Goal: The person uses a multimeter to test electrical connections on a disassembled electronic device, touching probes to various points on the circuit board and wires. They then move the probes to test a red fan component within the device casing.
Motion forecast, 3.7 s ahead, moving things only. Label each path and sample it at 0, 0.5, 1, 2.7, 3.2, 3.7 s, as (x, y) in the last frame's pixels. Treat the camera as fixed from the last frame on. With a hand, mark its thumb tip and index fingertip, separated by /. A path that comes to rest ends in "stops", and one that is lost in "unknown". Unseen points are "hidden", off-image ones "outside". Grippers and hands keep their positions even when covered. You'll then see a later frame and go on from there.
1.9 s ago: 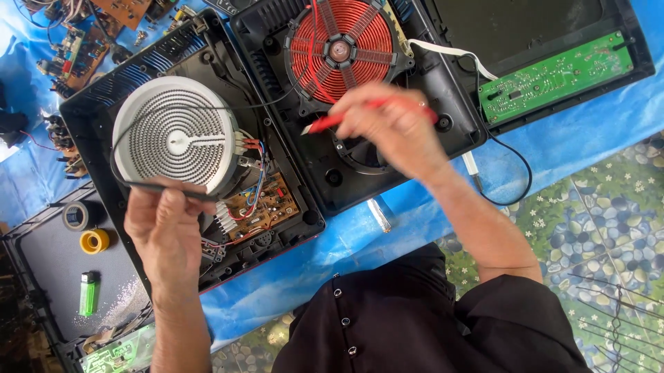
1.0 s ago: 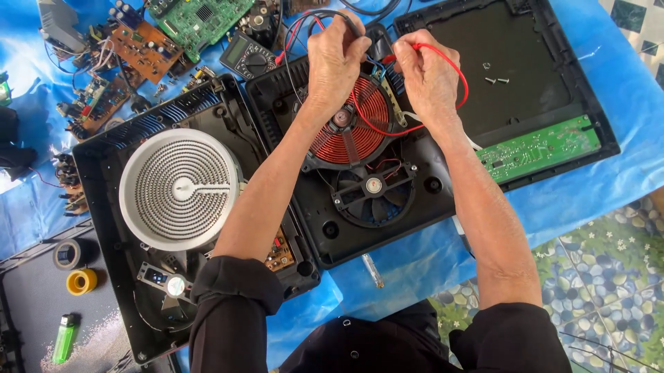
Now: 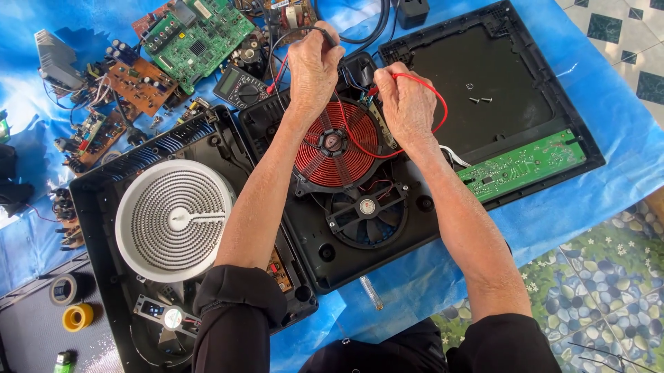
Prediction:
left hand: (336, 47)/(333, 53) (333, 52)/(333, 55) (333, 53)/(334, 54) (408, 104)/(375, 24) (388, 55)/(387, 65) (388, 63)/(389, 43)

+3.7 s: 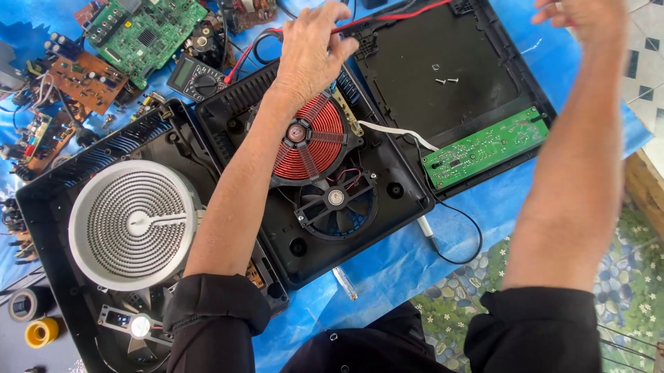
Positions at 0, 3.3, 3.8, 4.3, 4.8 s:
left hand: (346, 40)/(345, 18) (236, 284)/(223, 293) (232, 281)/(222, 285) (228, 284)/(220, 288) (230, 290)/(221, 292)

